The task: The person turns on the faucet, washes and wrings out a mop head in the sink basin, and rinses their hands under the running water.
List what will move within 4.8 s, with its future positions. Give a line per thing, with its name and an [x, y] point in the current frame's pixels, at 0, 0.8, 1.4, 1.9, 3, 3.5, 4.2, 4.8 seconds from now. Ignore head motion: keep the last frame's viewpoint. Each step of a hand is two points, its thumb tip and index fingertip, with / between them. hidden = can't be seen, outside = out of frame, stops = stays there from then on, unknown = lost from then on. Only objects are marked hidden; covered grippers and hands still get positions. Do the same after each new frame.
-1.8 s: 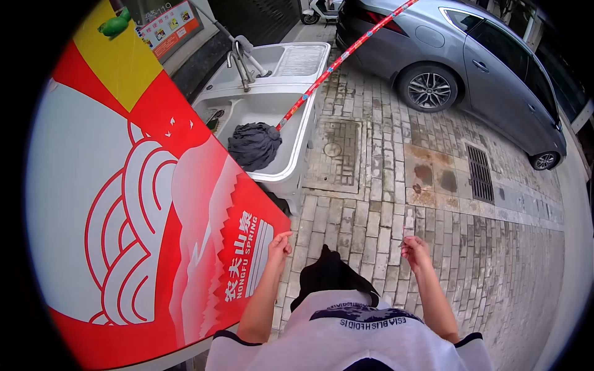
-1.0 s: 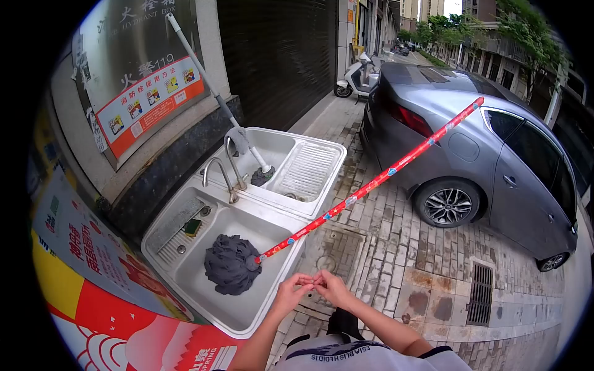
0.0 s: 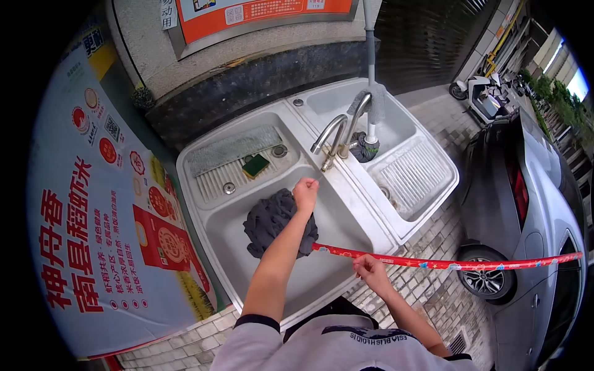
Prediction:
gray cloth mop with red handle: [275, 223] [275, 223] [275, 223] [275, 223] [275, 223] [275, 223] [283, 232] [286, 226]
left hand: [316, 181]/[313, 182] [322, 170]/[320, 174] [318, 169]/[323, 175] [282, 197]/[290, 194] [271, 194]/[281, 184] [281, 232]/[284, 230] [266, 248]/[269, 256] [249, 209]/[263, 205]
right hand: [356, 266]/[355, 264] [350, 240]/[348, 238] [344, 211]/[342, 211] [297, 193]/[293, 191] [274, 209]/[270, 197] [281, 204]/[278, 203] [316, 256]/[320, 251] [326, 245]/[339, 250]

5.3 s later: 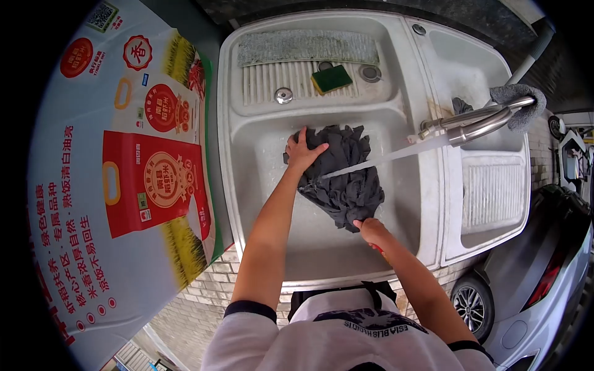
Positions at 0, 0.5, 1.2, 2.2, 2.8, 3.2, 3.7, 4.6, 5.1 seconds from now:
gray cloth mop with red handle: [341, 176] [337, 174] [344, 177] [342, 179] [339, 177] [329, 180] [333, 183] [335, 180] [327, 180]
left hand: [328, 147]/[304, 128] [362, 207]/[353, 199] [345, 164]/[338, 159] [340, 168]/[334, 159] [340, 150]/[333, 143] [349, 201]/[342, 187] [345, 162]/[335, 155] [346, 150]/[335, 144] [309, 150]/[308, 155]
right hand: [354, 220]/[367, 234] [351, 222]/[363, 226] [350, 218]/[363, 220] [348, 218]/[362, 219] [346, 217]/[360, 217] [346, 218]/[359, 218] [345, 216]/[359, 216] [344, 214]/[358, 215] [326, 141]/[336, 131]

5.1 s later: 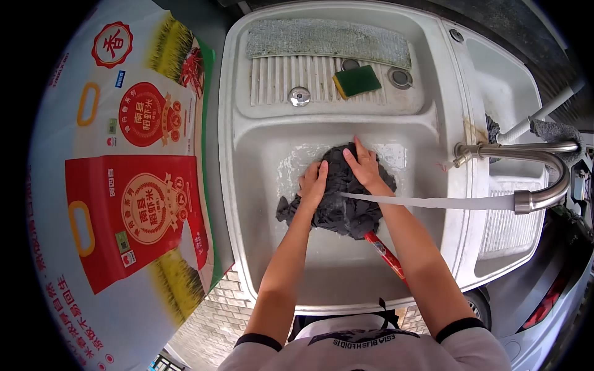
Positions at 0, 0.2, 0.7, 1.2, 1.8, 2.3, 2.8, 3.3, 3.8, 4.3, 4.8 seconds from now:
gray cloth mop with red handle: [341, 193] [345, 192] [342, 191] [343, 192] [343, 197] [340, 204] [341, 203] [329, 220] [346, 207] [345, 197] [346, 190]
left hand: [324, 163]/[323, 167] [341, 200]/[332, 185] [335, 155]/[332, 157] [346, 208]/[339, 196] [335, 159]/[331, 164] [317, 228]/[304, 203] [313, 201]/[307, 188] [301, 229]/[304, 234] [288, 174]/[310, 164] [304, 201]/[299, 208] [348, 201]/[343, 198]
right hand: [344, 153]/[356, 142] [347, 210]/[351, 195] [342, 162]/[347, 155] [345, 221]/[340, 206] [336, 172]/[338, 171] [343, 175]/[336, 174] [364, 241]/[372, 215] [363, 266]/[372, 245] [399, 293]/[398, 283] [383, 235]/[387, 255] [378, 233]/[385, 250]

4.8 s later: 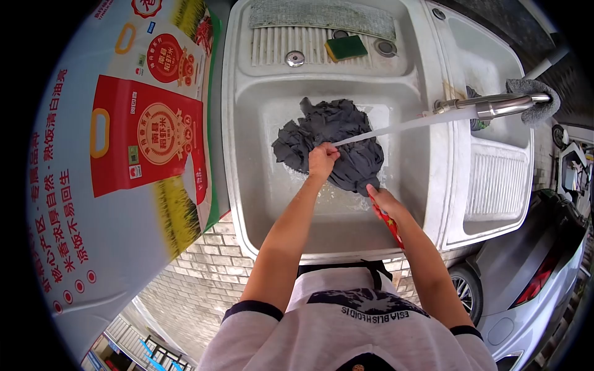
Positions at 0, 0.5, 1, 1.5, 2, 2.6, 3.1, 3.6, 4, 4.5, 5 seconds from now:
gray cloth mop with red handle: [336, 144] [335, 150] [333, 158] [333, 159] [332, 134] [332, 122] [335, 115] [327, 121] [332, 117] [326, 119] [317, 130]
left hand: [338, 154]/[333, 151] [328, 159]/[325, 156] [223, 266]/[223, 264] [218, 264]/[214, 258] [360, 146]/[340, 114] [354, 125]/[341, 115] [347, 127]/[337, 120] [304, 125]/[282, 124] [341, 138]/[342, 130] [330, 138]/[329, 137] [307, 119]/[296, 118]
right hand: [367, 184]/[374, 201] [368, 186]/[377, 195] [365, 193]/[378, 171] [363, 192]/[378, 170] [344, 185]/[350, 158] [335, 177]/[343, 154] [336, 178]/[344, 151] [342, 115]/[360, 102] [344, 143]/[348, 135] [335, 148]/[339, 145] [327, 118]/[329, 99]

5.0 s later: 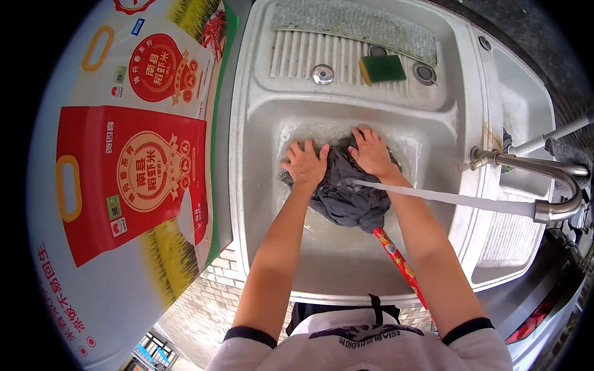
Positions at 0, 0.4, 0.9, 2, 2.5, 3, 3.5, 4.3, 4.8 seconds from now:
gray cloth mop with red handle: [343, 182] [361, 195] [355, 158] [340, 293] [340, 293] [340, 293] [349, 209] [341, 338] [364, 211]
left hand: [328, 146]/[315, 142] [367, 199]/[355, 187] [350, 165]/[347, 161] [349, 197]/[351, 191] [383, 151]/[391, 147] [390, 164]/[409, 167] [323, 212]/[321, 206] [313, 149]/[334, 149] [318, 173]/[310, 164]
right hand: [351, 147]/[355, 125] [366, 208]/[369, 191] [353, 170]/[356, 165] [385, 154]/[376, 144] [415, 170]/[411, 162] [388, 204]/[400, 182] [380, 244]/[387, 236] [422, 292]/[425, 292] [402, 236]/[405, 252]

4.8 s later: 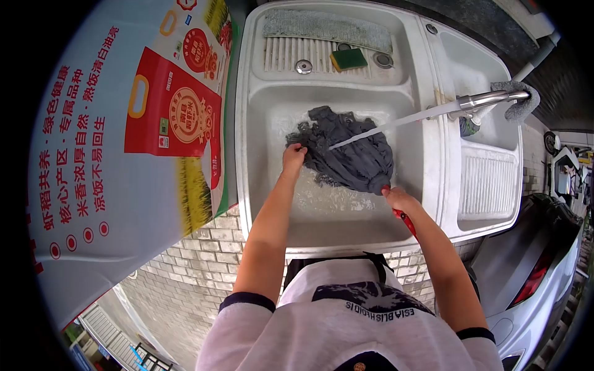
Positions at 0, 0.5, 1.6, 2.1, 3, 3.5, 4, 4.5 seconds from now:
gray cloth mop with red handle: [345, 152] [346, 144] [357, 143] [352, 137] stops
left hand: [305, 148]/[298, 143] [346, 139]/[332, 117] [364, 144]/[357, 134] [345, 146]/[341, 143] [353, 162]/[349, 153] [344, 129]/[338, 114] [345, 163]/[339, 158] [338, 132]/[328, 125]
right hand: [383, 189]/[389, 205] [358, 202]/[369, 206] [357, 195]/[367, 199] [356, 194]/[367, 198] [355, 192]/[365, 196] [354, 191]/[364, 197] [353, 192]/[364, 197] [366, 171]/[376, 176]

